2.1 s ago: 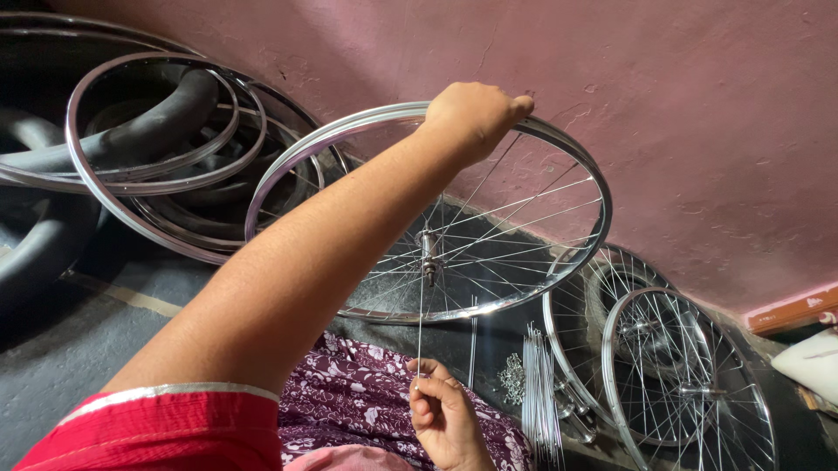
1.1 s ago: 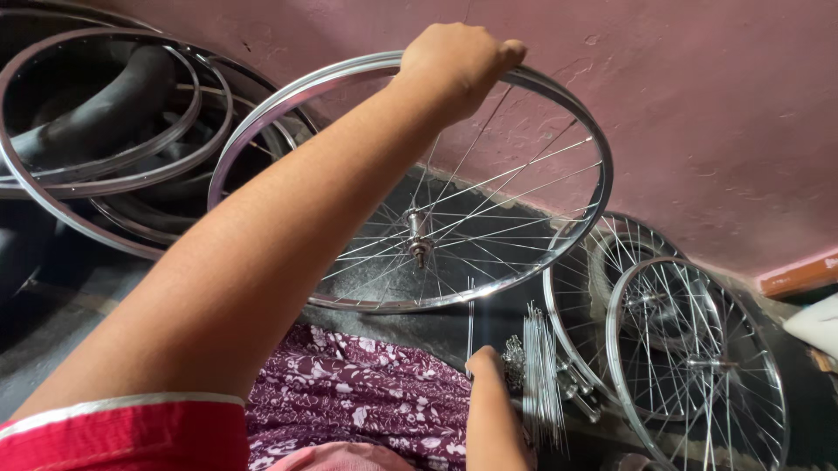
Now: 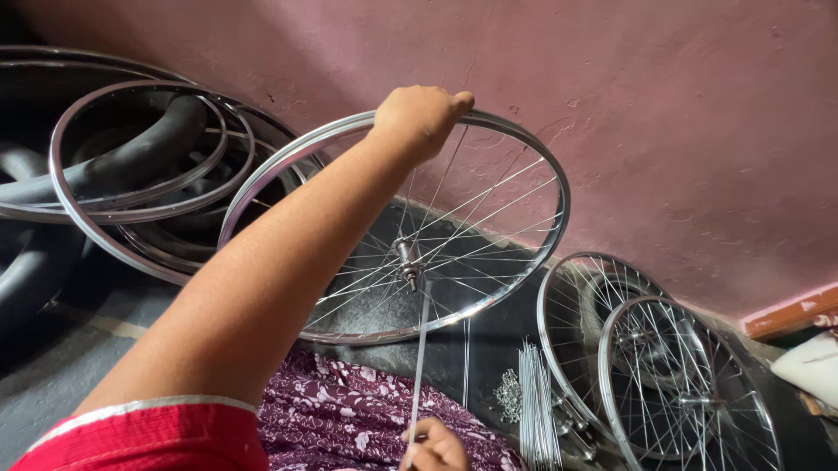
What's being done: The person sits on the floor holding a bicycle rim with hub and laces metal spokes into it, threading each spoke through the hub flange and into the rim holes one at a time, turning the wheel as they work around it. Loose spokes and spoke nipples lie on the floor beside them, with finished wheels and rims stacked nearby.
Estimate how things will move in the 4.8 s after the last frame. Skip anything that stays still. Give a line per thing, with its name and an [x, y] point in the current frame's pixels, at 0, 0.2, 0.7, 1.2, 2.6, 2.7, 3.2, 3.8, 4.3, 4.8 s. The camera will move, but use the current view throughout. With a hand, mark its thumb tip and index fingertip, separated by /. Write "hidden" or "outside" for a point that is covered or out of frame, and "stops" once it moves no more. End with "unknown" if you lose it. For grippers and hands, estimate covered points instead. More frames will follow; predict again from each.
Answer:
partly laced silver bicycle wheel: [403, 241] [407, 249] [418, 255] [419, 256] [455, 254] [448, 255] [419, 240] [388, 235] [404, 239] [415, 249]
thin metal spoke: [420, 360] [401, 365] [412, 332] [414, 330] hidden hidden hidden hidden hidden hidden
thin metal spoke: hidden hidden hidden hidden hidden hidden hidden hidden [491, 352] [403, 345]
left hand: [438, 115]/[457, 108] [458, 123]/[469, 123] [488, 147]/[499, 145] [487, 148]/[505, 144] [373, 198]/[386, 134] [329, 214]/[323, 172] [319, 165]/[318, 131] [391, 150]/[385, 97] [422, 168]/[447, 119] [438, 179]/[482, 141]
right hand: [414, 442]/[407, 432] [402, 440]/[397, 431] [416, 374]/[412, 370] [418, 373]/[414, 368] [464, 398]/[464, 395] [464, 398]/[464, 395] [465, 400]/[463, 398] [463, 389]/[462, 391] [469, 400]/[468, 390] [399, 381]/[396, 375]

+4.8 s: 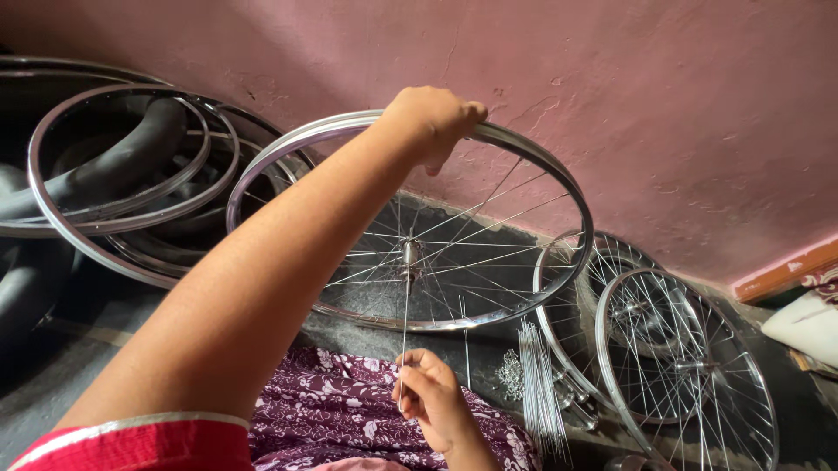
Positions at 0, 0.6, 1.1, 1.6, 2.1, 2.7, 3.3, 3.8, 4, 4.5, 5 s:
thin metal spoke: hidden hidden hidden hidden hidden hidden hidden [510, 350] [414, 350] [400, 350] [403, 314]
left hand: [427, 167]/[470, 126] [422, 161]/[463, 126] [422, 157]/[462, 117] [436, 157]/[477, 116] [452, 141]/[485, 112] [493, 109]/[502, 108] [481, 106]/[486, 107] [470, 112]/[482, 106] [469, 114]/[478, 112] [456, 116]/[465, 112] [467, 118]/[477, 113]
right hand: [403, 370]/[400, 364] [394, 360]/[390, 352] [399, 291]/[407, 266] [400, 284]/[417, 263] [484, 343]/[489, 349] [473, 386]/[473, 388] [478, 367]/[478, 367] [481, 393]/[485, 377] [409, 443]/[401, 410] [402, 427]/[398, 397] [403, 385]/[400, 362]

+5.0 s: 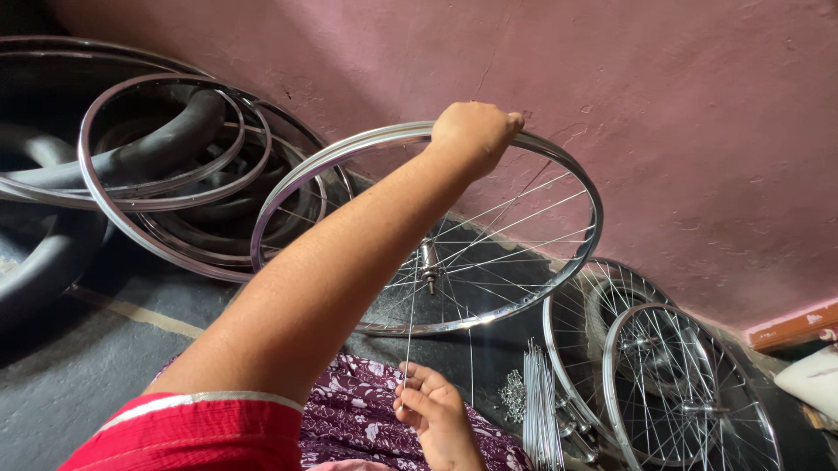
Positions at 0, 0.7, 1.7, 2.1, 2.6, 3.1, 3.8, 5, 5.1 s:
partly laced silver bicycle wheel: [427, 243] [426, 244] [425, 243] [425, 243] [425, 243] [426, 244] [422, 230] [452, 254] [452, 258]
left hand: [495, 135]/[506, 132] [493, 133]/[504, 128] [491, 133]/[501, 130] [492, 130]/[502, 129] [490, 130]/[501, 126] [494, 132]/[505, 128] [487, 104]/[495, 103] [584, 178]/[555, 167] [570, 161]/[534, 156]
right hand: [405, 391]/[403, 369] [415, 380]/[408, 358] [404, 384]/[403, 361] [403, 383]/[402, 360] [402, 382]/[401, 360] [432, 314]/[447, 288] [461, 380]/[468, 373] [506, 391]/[545, 383] [491, 414]/[528, 396]

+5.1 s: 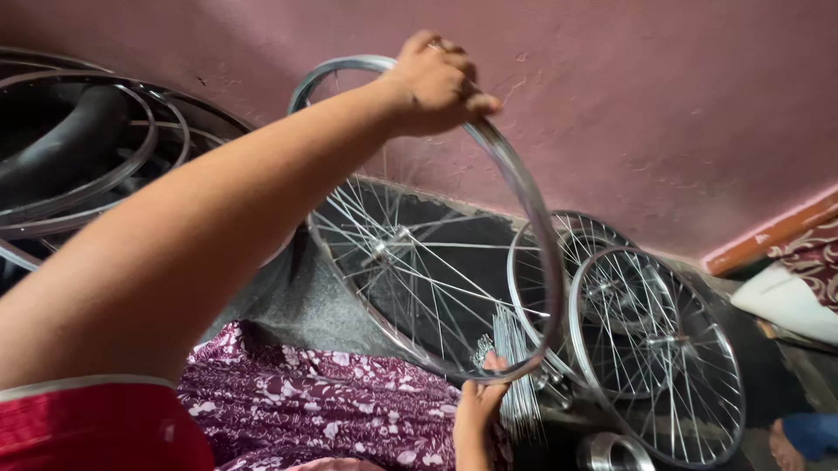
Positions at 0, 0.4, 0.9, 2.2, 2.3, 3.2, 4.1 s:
partly laced silver bicycle wheel: [406, 235] [362, 233] [380, 236] [387, 234] [381, 246] [363, 233] [353, 244]
left hand: [503, 117]/[470, 117] [387, 104]/[389, 48] [403, 117]/[434, 95] [270, 312]/[246, 281] [283, 335]/[244, 285] [269, 322]/[226, 264] [262, 278]/[269, 239]
right hand: [469, 381]/[503, 358] [426, 419]/[434, 388] [431, 321]/[440, 303] [402, 360]/[408, 342] [401, 360]/[406, 343] [396, 368]/[400, 353] [350, 270]/[394, 245]

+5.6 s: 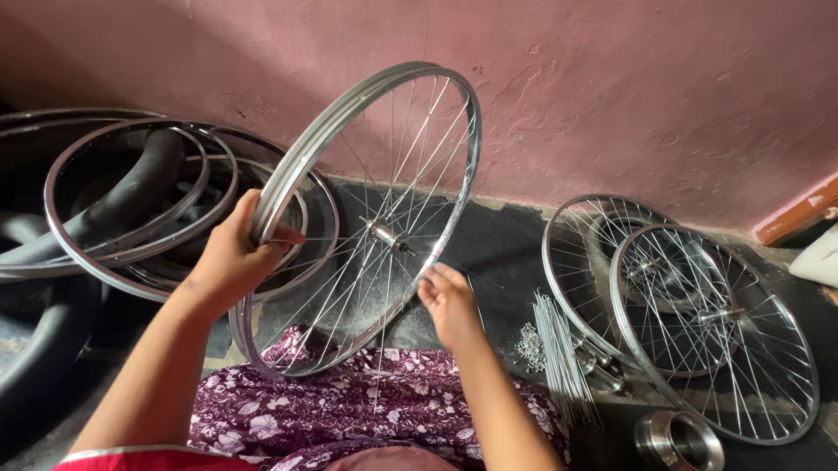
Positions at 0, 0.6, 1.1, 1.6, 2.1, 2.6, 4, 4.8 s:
partly laced silver bicycle wheel: [375, 229] [405, 206] [380, 227] [378, 237] [391, 247] [395, 243] [392, 251] [397, 252]
left hand: [279, 244]/[281, 206] [369, 153]/[364, 107] [296, 229]/[291, 198] [273, 278]/[273, 239] [286, 309]/[287, 289] [294, 329]/[290, 320] [343, 281]/[369, 207] [317, 324]/[344, 251]
right hand: [430, 279]/[430, 264] [388, 371]/[394, 334] [437, 306]/[442, 292] [459, 261]/[456, 259] [425, 213]/[431, 179] [431, 212]/[437, 176] [413, 229]/[418, 223] [437, 184]/[430, 190]

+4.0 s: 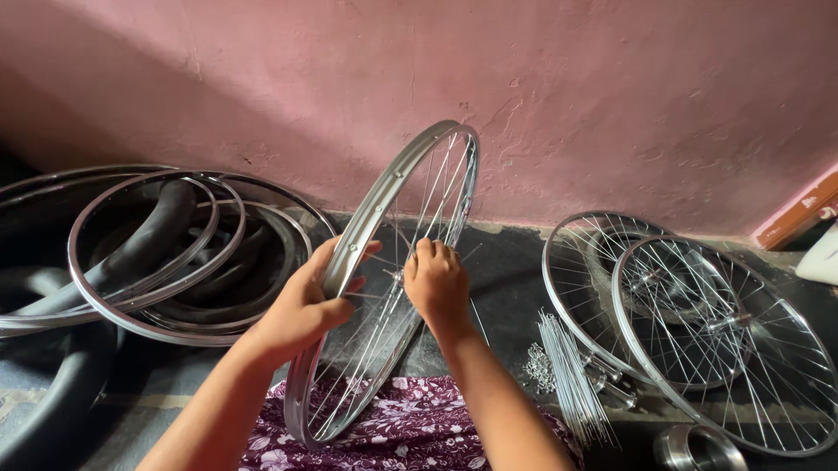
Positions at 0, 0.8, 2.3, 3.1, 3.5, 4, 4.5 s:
partly laced silver bicycle wheel: [393, 279] [398, 279] [373, 263] [379, 252] [405, 266] [416, 274] [426, 276]
left hand: [347, 310]/[368, 238] [323, 354]/[346, 281] [291, 359]/[312, 295] [276, 297]/[311, 238] [367, 324]/[382, 284] [462, 343]/[459, 302] [462, 319]/[465, 326]
right hand: [413, 256]/[417, 250] [431, 212]/[425, 218] [534, 385]/[530, 381] [519, 379]/[519, 383] [505, 359]/[504, 358] [408, 418]/[403, 421] [419, 430]/[414, 431]

